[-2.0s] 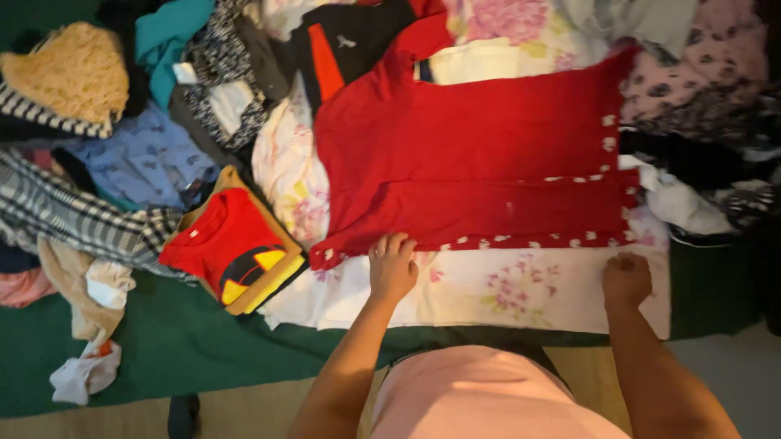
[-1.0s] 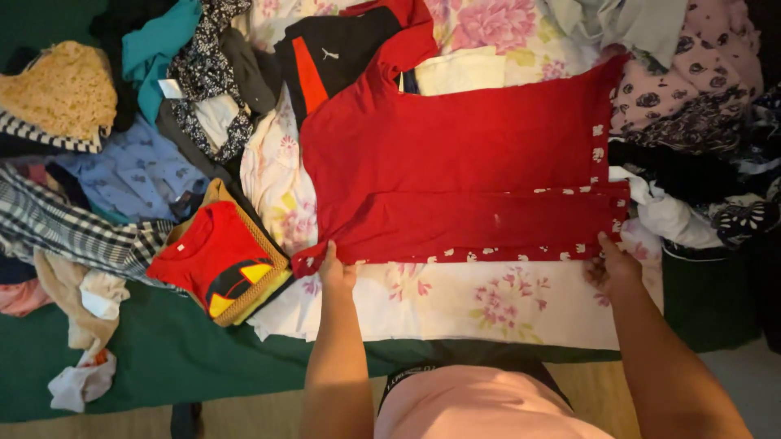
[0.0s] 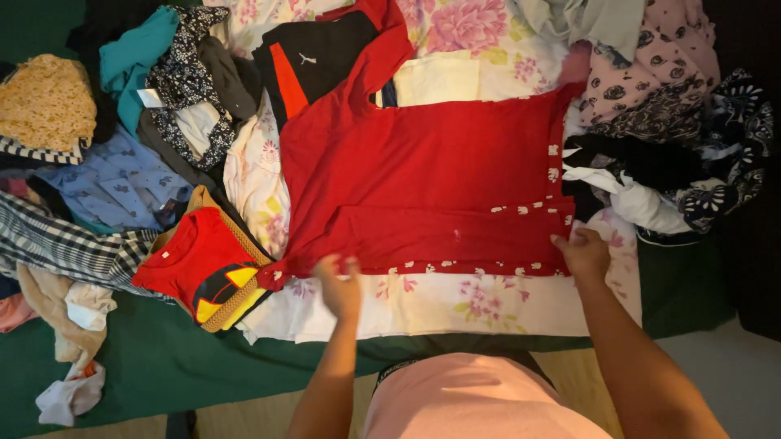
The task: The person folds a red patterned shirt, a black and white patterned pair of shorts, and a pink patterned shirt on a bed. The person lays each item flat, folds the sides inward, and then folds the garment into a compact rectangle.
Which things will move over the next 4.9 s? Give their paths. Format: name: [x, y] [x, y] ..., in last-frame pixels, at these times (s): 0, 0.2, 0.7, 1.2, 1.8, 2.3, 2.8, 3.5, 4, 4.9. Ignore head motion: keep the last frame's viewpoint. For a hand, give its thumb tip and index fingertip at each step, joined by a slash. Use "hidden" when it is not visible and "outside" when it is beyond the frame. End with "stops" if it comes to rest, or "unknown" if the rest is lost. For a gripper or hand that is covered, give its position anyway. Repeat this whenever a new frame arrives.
red shirt with white pattern: [417, 185] [417, 186] [410, 178] [416, 178] [415, 177] [410, 173] [417, 179] [415, 177] [402, 178] [411, 176]
left hand: [352, 259]/[335, 256] [437, 245]/[431, 239] [514, 229]/[498, 205] [506, 237]/[498, 210] [522, 254]/[520, 241] [527, 232]/[546, 227] [536, 240]/[554, 218] [553, 209]/[560, 198] [450, 245]/[458, 229] [346, 213]/[344, 204]
right hand: [554, 239]/[578, 234] [549, 238]/[569, 232] [517, 257]/[516, 249] [590, 250]/[601, 249] [565, 244]/[574, 242] [536, 272]/[537, 261] [568, 264]/[575, 250] [566, 266]/[570, 269] [534, 231]/[537, 221] [545, 206]/[546, 198]

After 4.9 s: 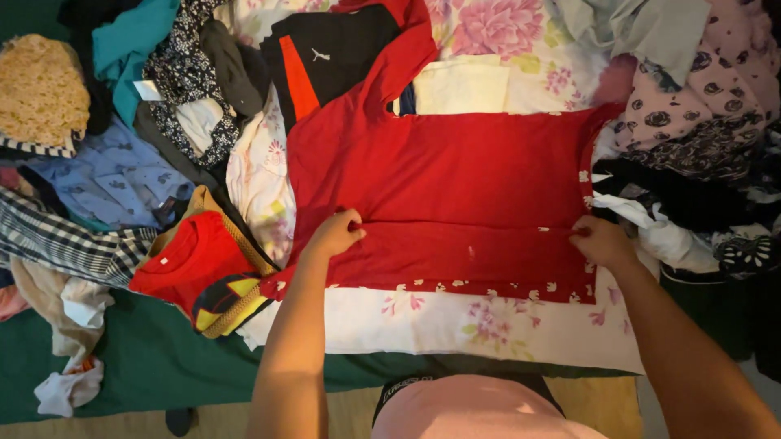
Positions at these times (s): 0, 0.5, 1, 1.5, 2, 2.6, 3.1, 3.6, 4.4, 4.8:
left hand: [362, 234]/[360, 223] [356, 229]/[356, 220] [393, 239]/[391, 218] [363, 279]/[357, 261] [301, 259]/[294, 251] [265, 243]/[272, 244] [316, 283]/[323, 291] [285, 265]/[292, 267] [285, 265]/[288, 266] [278, 242]/[264, 244]
right hand: [575, 240]/[575, 230] [571, 240]/[569, 229] [546, 256]/[545, 237] [511, 269]/[507, 238] [442, 302]/[440, 274] [443, 310]/[443, 282] [410, 320]/[399, 302] [418, 323]/[407, 290] stops

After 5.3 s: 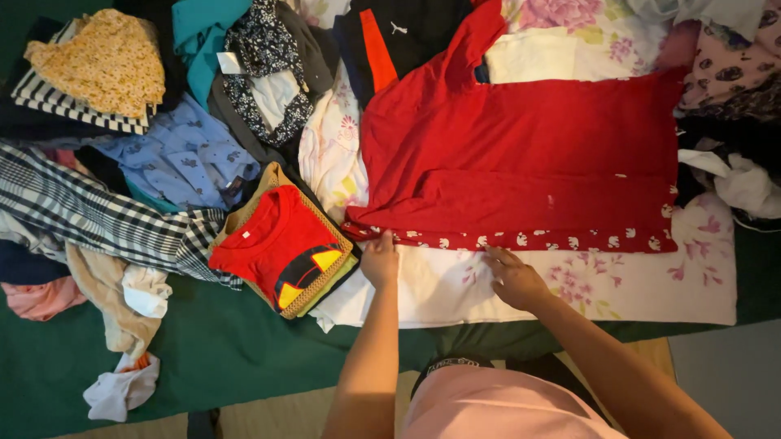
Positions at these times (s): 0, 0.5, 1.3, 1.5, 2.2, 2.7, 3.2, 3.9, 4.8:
red shirt with white pattern: [512, 166] [510, 164] [511, 155] [509, 152] [509, 158] [513, 172] [497, 191] [508, 201] [512, 182]
left hand: [394, 233]/[388, 242] [375, 243]/[375, 245] [442, 249]/[440, 231] [462, 219]/[461, 206] [503, 101]/[509, 77] [496, 115]/[496, 113] [479, 201]/[483, 196] [486, 110]/[467, 104] [411, 224]/[420, 217]
right hand: [496, 286]/[486, 261] [501, 291]/[490, 264] [610, 277]/[611, 241] [617, 228]/[616, 210] [658, 89]/[655, 57] [683, 143]/[688, 128] [655, 232]/[641, 199] [620, 210]/[614, 199] [449, 185]/[449, 171]

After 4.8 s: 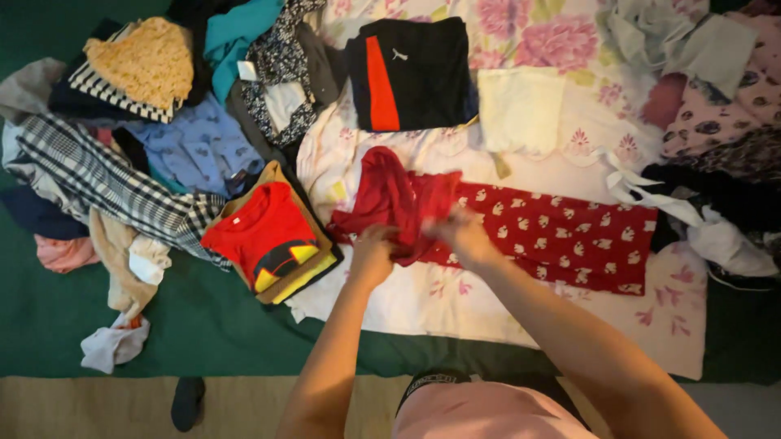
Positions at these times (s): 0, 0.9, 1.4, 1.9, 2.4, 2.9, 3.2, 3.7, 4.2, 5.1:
red shirt with white pattern: [488, 228] [506, 232] [497, 235] [486, 231] [489, 223] [493, 233] [488, 240] [490, 223] [482, 230] [488, 239]
left hand: [391, 256]/[401, 251] [379, 191]/[373, 195] [367, 193]/[353, 191] [379, 283]/[373, 284] [405, 316]/[395, 308] [402, 324]/[409, 326] [400, 292]/[396, 292] [417, 245]/[411, 245] [421, 237]/[422, 225] [430, 220]/[427, 216]
right hand: [423, 226]/[426, 213] [487, 250]/[492, 227] [494, 240]/[505, 211] [435, 317]/[430, 307] [418, 356]/[409, 343] [427, 374]/[408, 355] [442, 349]/[424, 324] [562, 295]/[561, 295] [528, 241]/[535, 232] [588, 249]/[600, 217]

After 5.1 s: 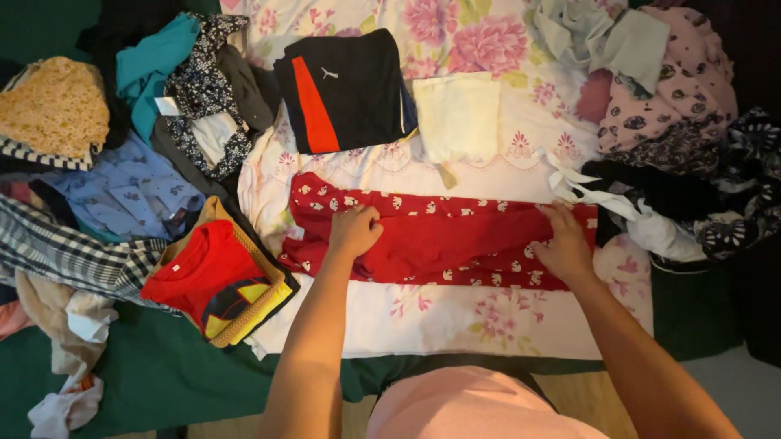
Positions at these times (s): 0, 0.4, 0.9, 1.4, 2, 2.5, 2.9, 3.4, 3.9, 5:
red shirt with white pattern: [439, 238] [445, 234] [447, 237] [434, 238] [423, 239] [376, 236] [377, 238] [401, 244] [355, 246] [362, 274]
left hand: [378, 225]/[375, 221] [373, 219]/[371, 218] [378, 212]/[374, 197] [437, 278]/[433, 248] [483, 246]/[483, 231] [410, 244]/[397, 228] [389, 240]/[372, 213] [462, 272]/[452, 246] [338, 229]/[360, 220] [361, 289]/[345, 246]
right hand: [532, 240]/[541, 207] [547, 229]/[549, 220] [567, 228]/[577, 222] [545, 240]/[574, 243] [526, 263]/[541, 244] [445, 260]/[455, 242] [461, 250]/[484, 231] [496, 246]/[504, 228] [372, 239]/[396, 205] [421, 240]/[417, 238]

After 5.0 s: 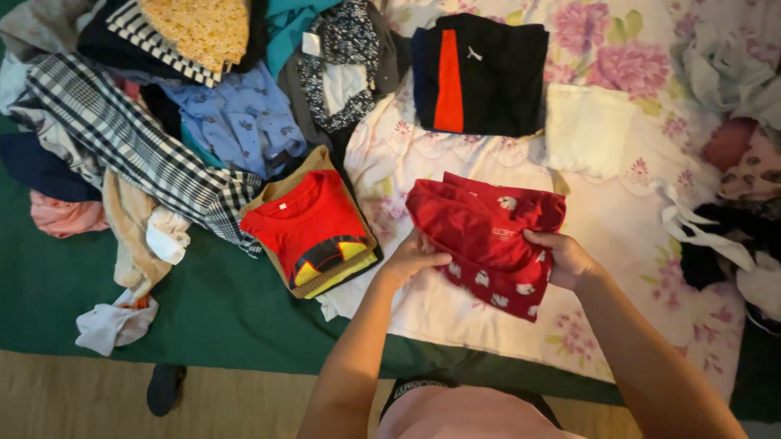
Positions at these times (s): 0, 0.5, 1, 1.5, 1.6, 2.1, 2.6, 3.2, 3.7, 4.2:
red shirt with white pattern: [488, 241] [488, 291] [437, 302] [329, 231] [309, 241] [300, 228] [303, 226] [328, 207] stops
left hand: [457, 263]/[440, 220] [466, 301]/[456, 288] [419, 300]/[407, 287] [336, 248]/[305, 234] [329, 254]/[277, 240] [347, 262]/[329, 232] [350, 261]/[327, 226] [473, 294]/[486, 250] [670, 331]/[691, 282] outside
right hand: [526, 230]/[516, 230] [507, 308]/[513, 298] [471, 283]/[470, 262] [393, 227]/[408, 193] [386, 232]/[380, 196] [347, 255]/[332, 226] [346, 250]/[335, 220] [487, 280]/[495, 244] [674, 307]/[693, 277] outside

